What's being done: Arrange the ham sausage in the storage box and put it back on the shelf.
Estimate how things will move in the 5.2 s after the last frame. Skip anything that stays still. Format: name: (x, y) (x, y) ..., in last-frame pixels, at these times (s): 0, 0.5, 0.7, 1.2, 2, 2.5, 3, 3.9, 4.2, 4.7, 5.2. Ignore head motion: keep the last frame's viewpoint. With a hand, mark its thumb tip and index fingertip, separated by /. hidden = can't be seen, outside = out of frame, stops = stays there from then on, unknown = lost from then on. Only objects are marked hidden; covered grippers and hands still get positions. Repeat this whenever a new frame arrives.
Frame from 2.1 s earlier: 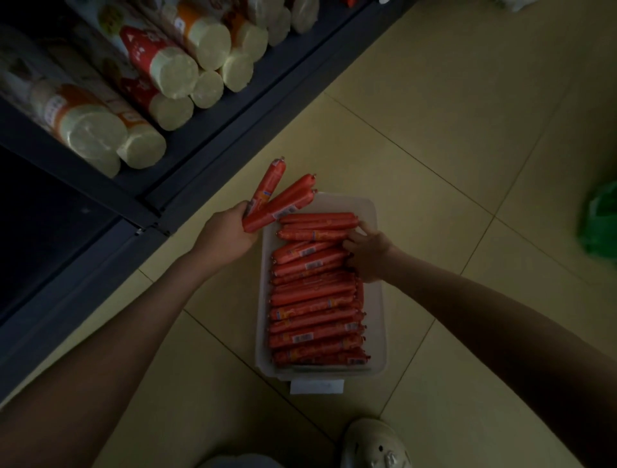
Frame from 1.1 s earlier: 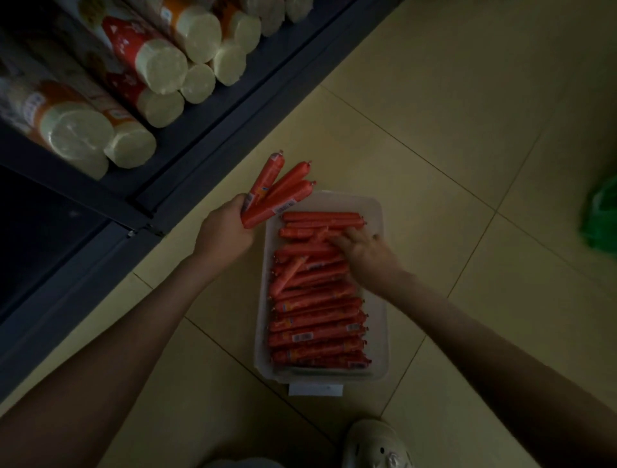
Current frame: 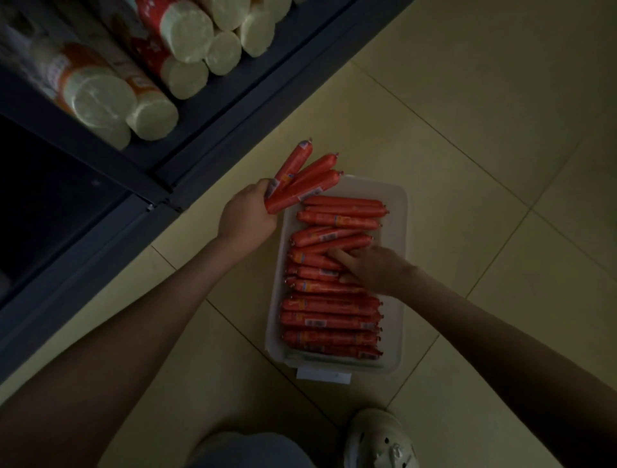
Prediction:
translucent plastic box of red sausages: (337, 274) (337, 274) (337, 274) (337, 274) (336, 271) (347, 227) hidden hidden hidden hidden hidden
left hand: (270, 205)/(274, 181) (345, 282)/(348, 231) (338, 257)/(337, 207) (330, 269)/(331, 223) (319, 280)/(303, 242) (296, 239)/(264, 172) unknown
right hand: (338, 274)/(327, 243) (352, 256)/(355, 211) (341, 265)/(357, 225) (346, 274)/(353, 245) (358, 281)/(387, 242) (425, 227)/(445, 159) unknown

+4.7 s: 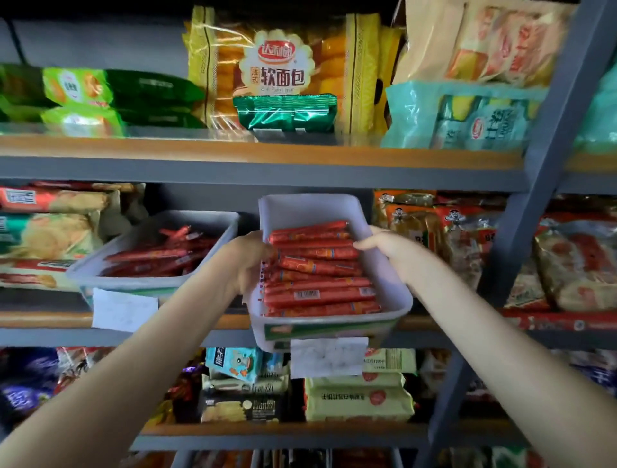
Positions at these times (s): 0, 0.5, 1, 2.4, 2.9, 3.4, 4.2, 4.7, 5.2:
translucent plastic box of red sausages: (324, 273) (318, 276) (310, 273) (318, 263) stops
translucent plastic box of red sausages: (157, 259) (157, 259) (157, 259) (157, 257) (149, 264) (161, 266) (143, 261) (197, 382) outside
left hand: (276, 252)/(285, 245) (274, 252)/(277, 247) (264, 305)/(257, 284) (131, 312)/(118, 282) (137, 296)/(115, 267) (116, 239)/(112, 227) (85, 268)/(92, 242) (121, 450)/(132, 372) outside
right hand: (353, 249)/(344, 241) (323, 237)/(347, 240) (325, 292)/(325, 281) (180, 287)/(173, 280) (172, 276)/(174, 272) (176, 245)/(214, 222) (158, 258)/(169, 229) (256, 386)/(243, 335) outside

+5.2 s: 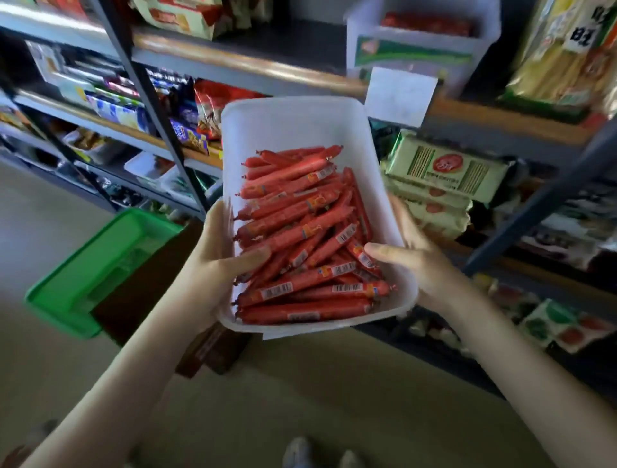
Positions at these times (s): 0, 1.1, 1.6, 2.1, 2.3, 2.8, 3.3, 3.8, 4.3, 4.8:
translucent plastic box of red sausages: (310, 217) (323, 368) (331, 382) (341, 379) stops
handful of thin red ham sausages: hidden hidden hidden hidden hidden (339, 385) (318, 358) (314, 359) (346, 362) (345, 353)
left hand: (276, 256)/(253, 201) (314, 382)/(300, 362) (324, 394)/(313, 376) (340, 393)/(334, 362) (341, 396)/(337, 364) (343, 393)/(339, 375) (324, 361)/(322, 356) (317, 363)/(318, 362) (348, 369)/(339, 355) (342, 372)/(348, 349)
right hand: (366, 248)/(369, 194) (337, 380)/(347, 366) (340, 397)/(352, 385) (341, 395)/(348, 366) (345, 402)/(346, 368) (356, 399)/(352, 378) (360, 386)/(356, 378) (351, 384)/(350, 381) (362, 379)/(359, 375) (355, 373)/(356, 359)

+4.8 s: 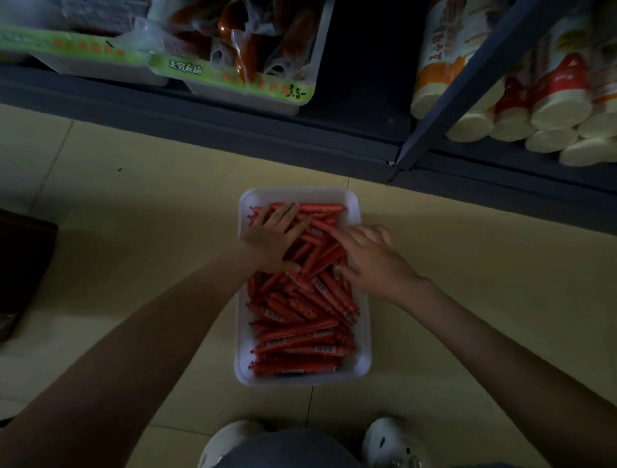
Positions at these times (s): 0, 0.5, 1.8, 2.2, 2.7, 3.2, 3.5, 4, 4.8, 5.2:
small bunch of thin red ham sausages: hidden hidden hidden hidden hidden hidden (265, 236) (248, 214) hidden hidden
single red ham sausage: hidden hidden hidden hidden hidden hidden (222, 298) (195, 269) (162, 233) (211, 216)
left hand: (301, 265)/(305, 213) (315, 268)/(306, 223) (267, 253)/(260, 238) (275, 263)/(263, 252) (271, 258)/(262, 235) (257, 248)/(252, 233) (235, 252)/(235, 226) (232, 235)/(220, 215) (158, 265)/(157, 245) (189, 249)/(197, 227)
right hand: (334, 262)/(330, 229) (342, 291)/(339, 279) (288, 257)/(297, 214) (314, 249)/(300, 202) (337, 285)/(339, 288) (329, 290)/(320, 283) (343, 296)/(318, 288) (313, 274)/(297, 218) (260, 264)/(233, 221) (279, 257)/(268, 217)

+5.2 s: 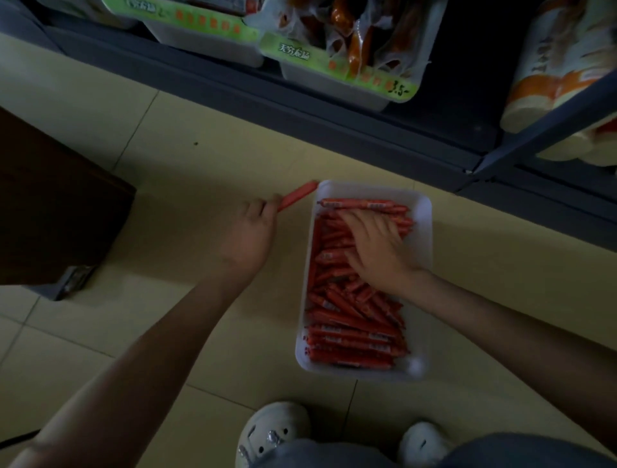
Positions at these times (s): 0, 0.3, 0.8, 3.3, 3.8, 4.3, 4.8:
single red ham sausage: (287, 201) (372, 249) hidden hidden hidden hidden hidden
left hand: (262, 230)/(272, 209) (340, 269)/(350, 252) (313, 318)/(329, 299) (327, 267)/(326, 250) (315, 258)/(315, 242) (330, 242)/(335, 236) (354, 266)/(356, 259)
right hand: (349, 250)/(344, 209) (400, 283)/(408, 249) (364, 350)/(357, 297) (372, 311)/(368, 294) (393, 302)/(390, 280) (358, 336)/(337, 309) (390, 285)/(374, 268)

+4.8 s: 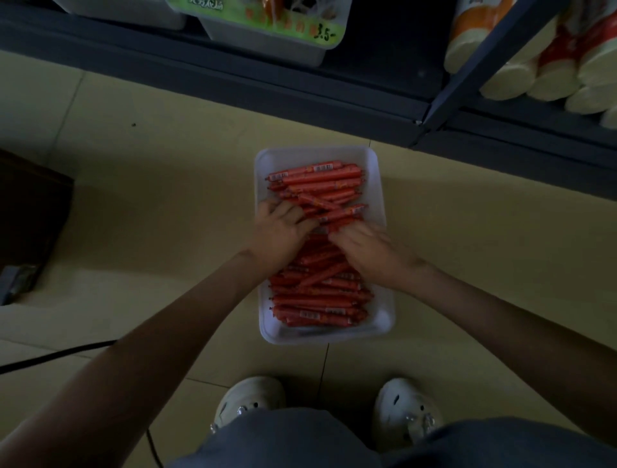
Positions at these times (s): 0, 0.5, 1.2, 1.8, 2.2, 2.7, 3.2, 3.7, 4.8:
left hand: (308, 231)/(312, 225) (320, 249)/(294, 226) (307, 233)/(292, 218) (320, 225)/(313, 187) (314, 223)/(317, 192) (308, 206)/(314, 172) (296, 249)/(305, 217) (301, 281)/(312, 244) (321, 249)/(296, 211)
right hand: (346, 247)/(330, 232) (336, 242)/(340, 234) (318, 237)/(317, 202) (319, 207)/(316, 180) (342, 306)/(324, 245) (328, 281)/(312, 240) (307, 287)/(302, 233) (349, 317)/(316, 283) (344, 243)/(339, 208)

